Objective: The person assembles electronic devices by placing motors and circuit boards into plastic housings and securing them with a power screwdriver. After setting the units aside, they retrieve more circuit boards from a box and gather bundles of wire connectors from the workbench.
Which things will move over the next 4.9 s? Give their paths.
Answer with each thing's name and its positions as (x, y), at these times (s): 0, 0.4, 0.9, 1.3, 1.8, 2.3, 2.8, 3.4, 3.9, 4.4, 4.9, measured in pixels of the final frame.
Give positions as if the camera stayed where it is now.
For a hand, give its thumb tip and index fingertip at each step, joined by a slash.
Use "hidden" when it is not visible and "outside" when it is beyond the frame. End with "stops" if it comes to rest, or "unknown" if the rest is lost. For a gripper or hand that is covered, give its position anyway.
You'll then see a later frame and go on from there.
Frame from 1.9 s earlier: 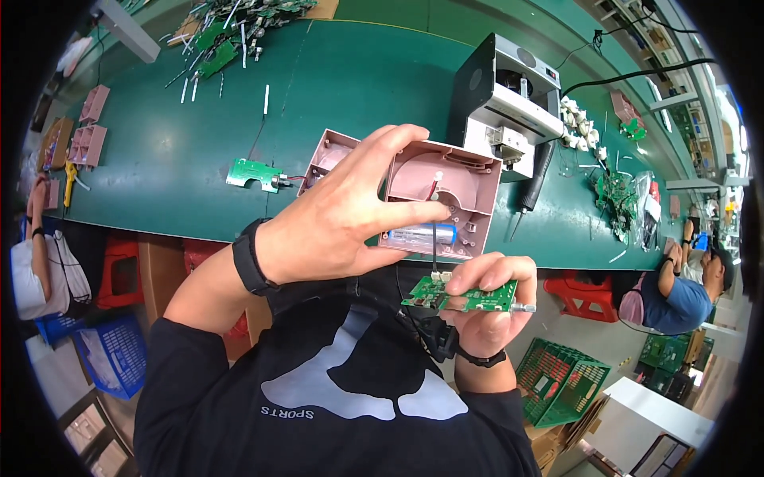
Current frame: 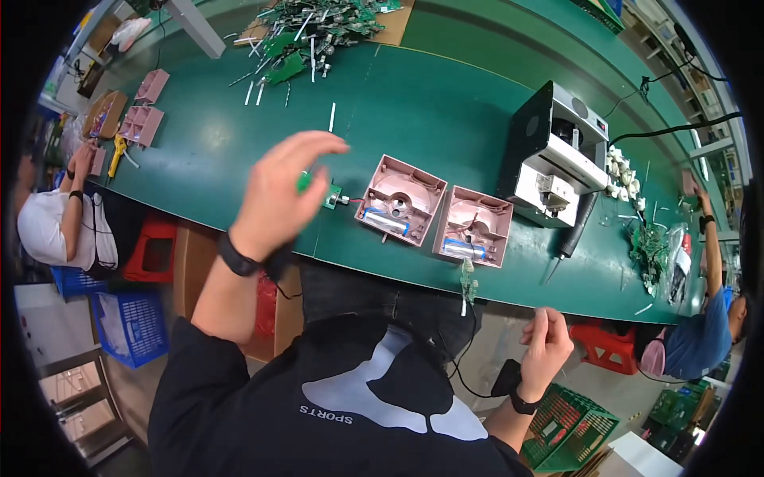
pink plastic housing with battery: (401, 200) (401, 200) (401, 200) (401, 200) (390, 227) (406, 258) (412, 245) (378, 241) (363, 236) (381, 211) (389, 215)
green circuit board: (320, 190) (294, 211) (403, 324) (560, 307) (537, 317) (466, 315) (414, 336) (366, 353) (342, 303) (365, 257) (358, 255)
left hand: (332, 186)/(339, 146) (290, 235)/(288, 196) (394, 339)/(388, 306) (352, 222)/(360, 155) (361, 262)/(356, 161) (370, 289)/(374, 189) (383, 291)/(357, 179) (358, 310)/(294, 180) (349, 286)/(314, 172) (348, 237)/(364, 189) (348, 244)/(374, 226)
right hand: (532, 307)/(526, 305) (454, 315)/(461, 304) (415, 343)/(409, 317) (576, 337)/(559, 292) (568, 368)/(566, 324) (516, 371)/(503, 304) (435, 359)/(444, 325) (408, 347)/(393, 350) (359, 293)/(352, 283) (377, 275)/(386, 267) (381, 283)/(390, 274)

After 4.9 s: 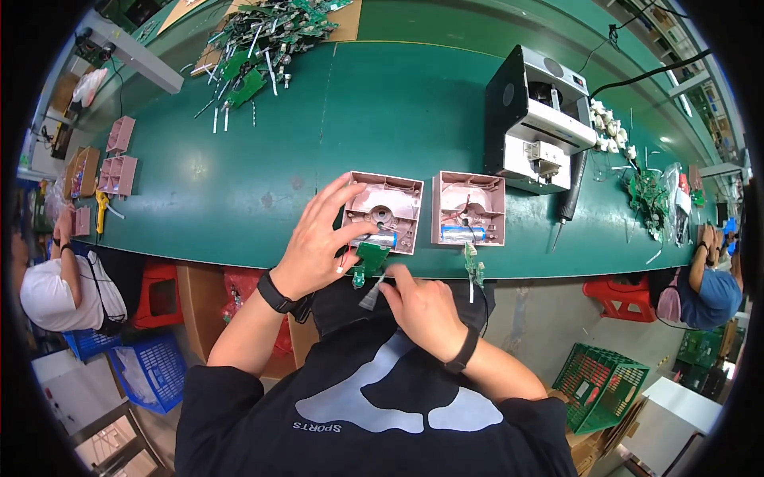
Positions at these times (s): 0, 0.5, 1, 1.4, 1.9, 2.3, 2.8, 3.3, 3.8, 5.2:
pink plastic housing with battery: (383, 212) (409, 202) (379, 199) (392, 206) (388, 205) (390, 212) (391, 215) (391, 215) (391, 215) hidden
left hand: (348, 249)/(370, 227) (378, 250)/(395, 227) (351, 245)/(365, 221) (362, 249)/(376, 229) stops
right hand: (388, 282)/(395, 272) (418, 229)/(421, 233) (407, 227)/(405, 219) (421, 245)/(421, 239) (412, 255)/(403, 245) (416, 267)/(404, 251) (414, 274)/(401, 252) (417, 266)/(395, 246) (415, 259)/(395, 245) (426, 265)/(406, 247)

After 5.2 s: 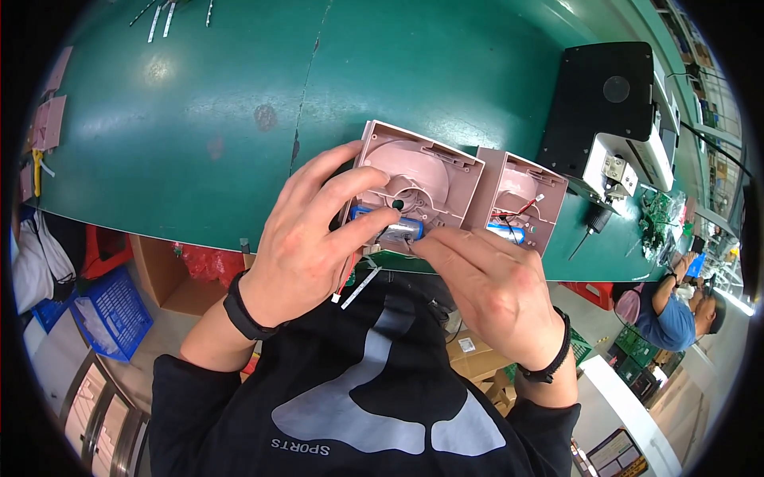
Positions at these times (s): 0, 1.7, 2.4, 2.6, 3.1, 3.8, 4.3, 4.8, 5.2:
pink plastic housing with battery: hidden (416, 189) (417, 191) (414, 190) (416, 190) (415, 195) (433, 209) stops
small white motor with wires: hidden hidden hidden hidden hidden hidden (682, 176) (647, 319) (518, 350)
small white motor with wires: hidden hidden hidden hidden hidden hidden hidden (600, 341) (468, 340)
right hand: (451, 271)/(432, 246) (445, 258)/(437, 234) (441, 273)/(428, 252) (447, 274)/(437, 254) (619, 233)/(621, 231) (618, 134)/(625, 120) (689, 180)/(684, 172) (645, 338)/(653, 275) (497, 357)/(521, 320)

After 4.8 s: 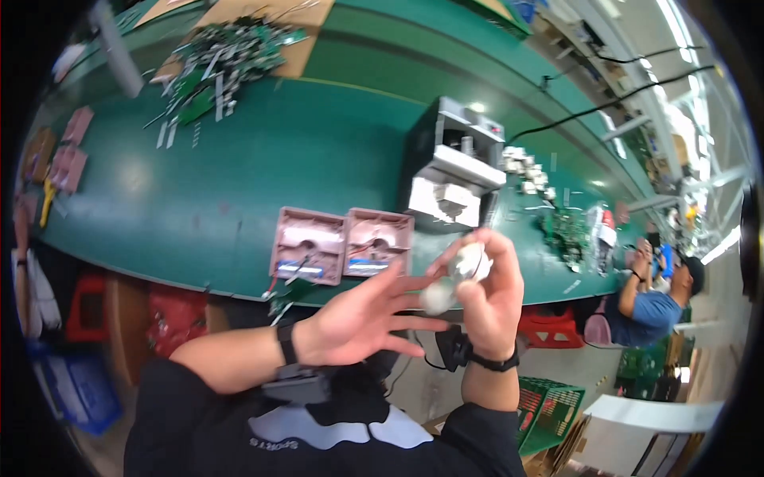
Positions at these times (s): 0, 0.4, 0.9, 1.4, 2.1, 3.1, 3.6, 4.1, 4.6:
small white motor with wires: (473, 261) (374, 324) (359, 323) (402, 263) (373, 259) stops
small white motor with wires: (438, 296) (335, 323) (317, 325) hidden hidden (299, 327) (302, 311) (305, 327) (300, 352)
left hand: (390, 266)/(428, 285) (355, 304)/(387, 306) (347, 321)/(343, 322) (369, 339)/(378, 303) (373, 339)/(371, 301) (330, 345)/(330, 302) (314, 330)/(323, 297) (307, 343)/(317, 315) (311, 378)/(324, 353)
right hand: (474, 273)/(469, 234) (368, 340)/(369, 302) (366, 340)/(362, 326) (417, 275)/(416, 254) (386, 269)/(384, 255) (395, 274)/(379, 260) (333, 333)/(331, 318) (348, 327)/(347, 316) (345, 340)/(342, 337)

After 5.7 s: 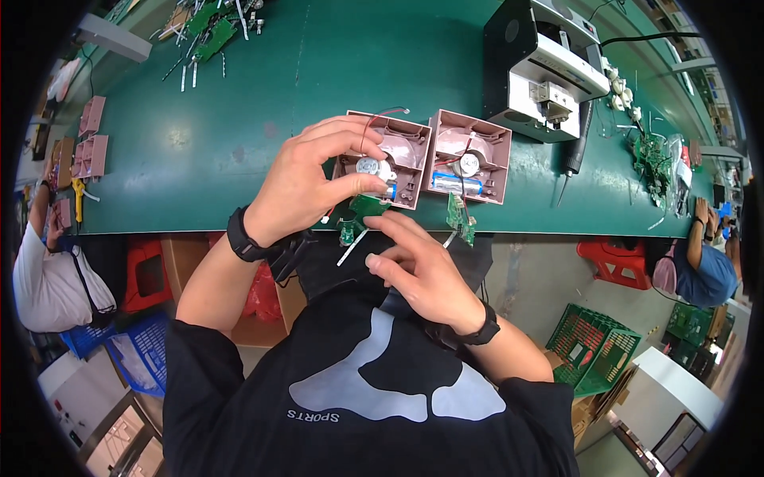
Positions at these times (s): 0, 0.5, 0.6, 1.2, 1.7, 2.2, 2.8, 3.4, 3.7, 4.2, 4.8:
pink plastic housing with battery: (384, 160) (384, 160) (384, 160) (384, 160) (384, 161) (396, 163) (386, 164) (401, 165) stops
green circuit board: (366, 209) (371, 211) (372, 214) (384, 217) stops
small white motor with wires: (370, 168) (372, 161) (371, 165) (392, 167) stops
black power screwdriver: (577, 140) (577, 140) (577, 140) (577, 140) (577, 140) (586, 167) (678, 150) (645, 169) (617, 158) (597, 155) (660, 115)
left hand: (376, 181)/(376, 154) (373, 175)/(372, 147) (374, 179)/(374, 150) (379, 172)/(376, 120) (382, 164)/(373, 115) (393, 169)/(380, 125) (383, 171)/(371, 126) (395, 171)/(381, 127) stops
right hand: (375, 262)/(369, 228) (377, 268)/(370, 232) (377, 273)/(372, 236) (375, 287)/(373, 244) (554, 188)/(562, 170) (588, 122)/(598, 115) (701, 117)/(693, 109) (663, 133)/(654, 111) (617, 126)/(612, 108) (586, 122)/(585, 112) (677, 77)/(662, 73)

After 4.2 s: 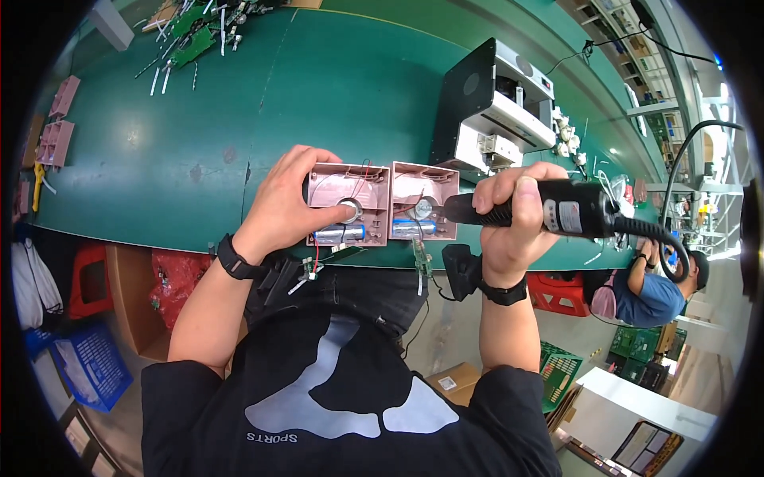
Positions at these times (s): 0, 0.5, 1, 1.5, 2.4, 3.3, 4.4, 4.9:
pink plastic housing with battery: (349, 205) (347, 205) (351, 204) (350, 204) (348, 205) (350, 205) (344, 205) (332, 205)
black power screwdriver: (531, 209) (599, 168) (520, 231) (499, 213) (582, 207) (457, 206) (458, 240) (385, 205)
right hand: (524, 179)/(525, 168) (622, 136)/(608, 131) (523, 215)/(523, 180) (490, 193)/(499, 176) (622, 183)/(601, 162) (391, 191)/(417, 152) (499, 234)/(464, 161) (355, 183)/(368, 145)

